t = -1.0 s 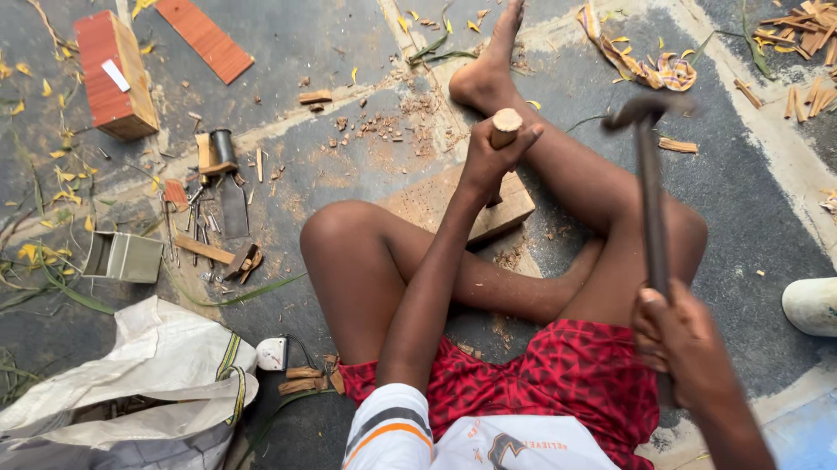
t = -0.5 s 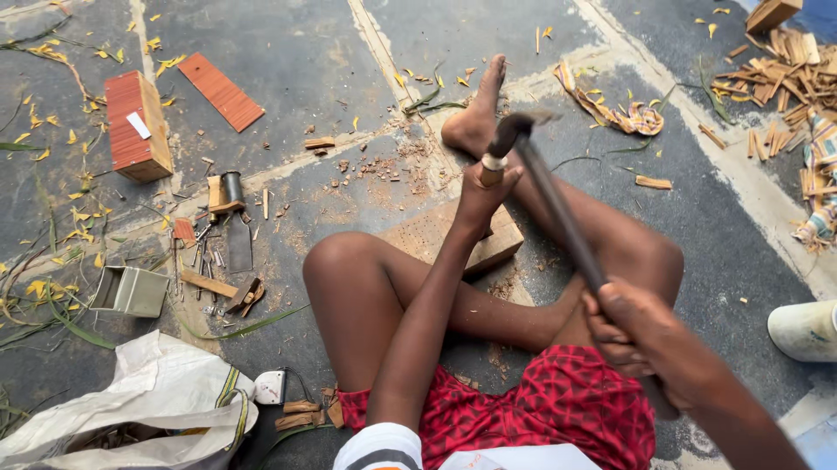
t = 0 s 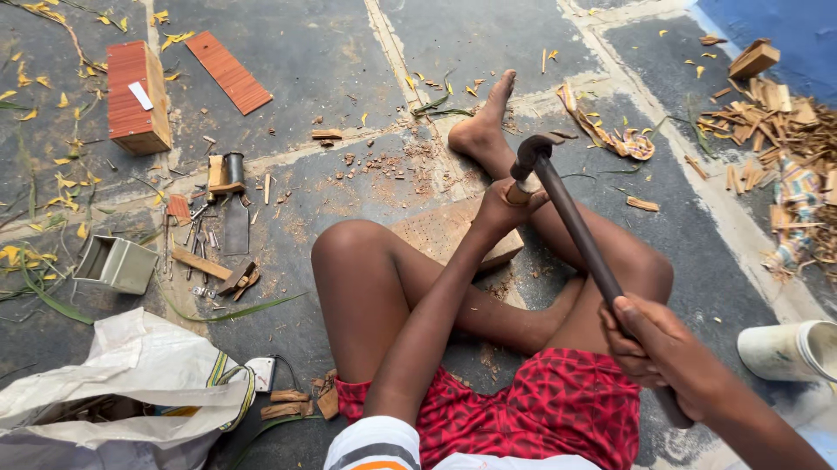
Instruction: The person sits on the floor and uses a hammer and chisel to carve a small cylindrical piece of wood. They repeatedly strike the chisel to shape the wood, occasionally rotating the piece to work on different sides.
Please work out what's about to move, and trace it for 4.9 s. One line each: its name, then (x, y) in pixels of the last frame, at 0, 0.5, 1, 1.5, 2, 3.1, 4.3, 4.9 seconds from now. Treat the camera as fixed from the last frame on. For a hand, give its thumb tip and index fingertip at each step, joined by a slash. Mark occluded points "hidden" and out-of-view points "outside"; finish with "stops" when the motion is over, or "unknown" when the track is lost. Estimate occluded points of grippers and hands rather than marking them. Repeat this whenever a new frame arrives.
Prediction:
claw hammer with dark handle: (588, 255) (602, 291) (596, 289) (589, 288) (582, 287) (682, 291) (618, 297) (603, 332)
chisel with wooden handle: (511, 206) (523, 211) (527, 217) (521, 209) (508, 223) (508, 223) (508, 223) (495, 208)
left hand: (550, 193)/(540, 192) (565, 204)/(556, 202) (556, 208)/(547, 200) (558, 205)/(548, 199) (534, 309)/(522, 278) (688, 388)/(668, 315) (567, 247)/(519, 174) (528, 177)/(532, 161)
right hand: (632, 301)/(636, 338) (680, 344)/(658, 359) (633, 342)/(616, 361) (605, 336)/(593, 358) (580, 347)/(565, 354) (593, 342)/(599, 318) (602, 355)/(594, 376) (583, 377)/(576, 396)

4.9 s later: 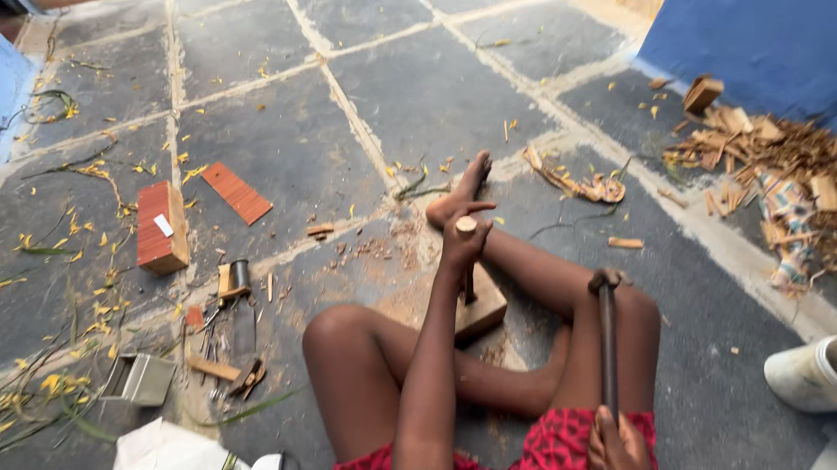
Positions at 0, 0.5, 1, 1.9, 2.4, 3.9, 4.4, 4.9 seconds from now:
claw hammer with dark handle: (608, 359) (604, 360) (609, 348) (596, 338) (590, 334) (617, 252) (669, 281) (564, 272)
chisel with wooden handle: (467, 255) (487, 287) (467, 254) (414, 246) (453, 240) (471, 254) (468, 252) (458, 253)
left hand: (491, 223)/(492, 208) (511, 281)/(516, 271) (489, 248)/(492, 249) (415, 224)/(414, 227) (470, 229)/(472, 210) (492, 254)/(496, 236) (491, 253)/(496, 231) (482, 252)/(479, 241)
right hand: (600, 411)/(598, 432) (599, 398)/(594, 420) (605, 399)/(600, 420) (596, 380)/(594, 398) (589, 376)/(589, 396) (621, 311)/(612, 347) (664, 285)/(676, 326) (580, 332)/(582, 360)

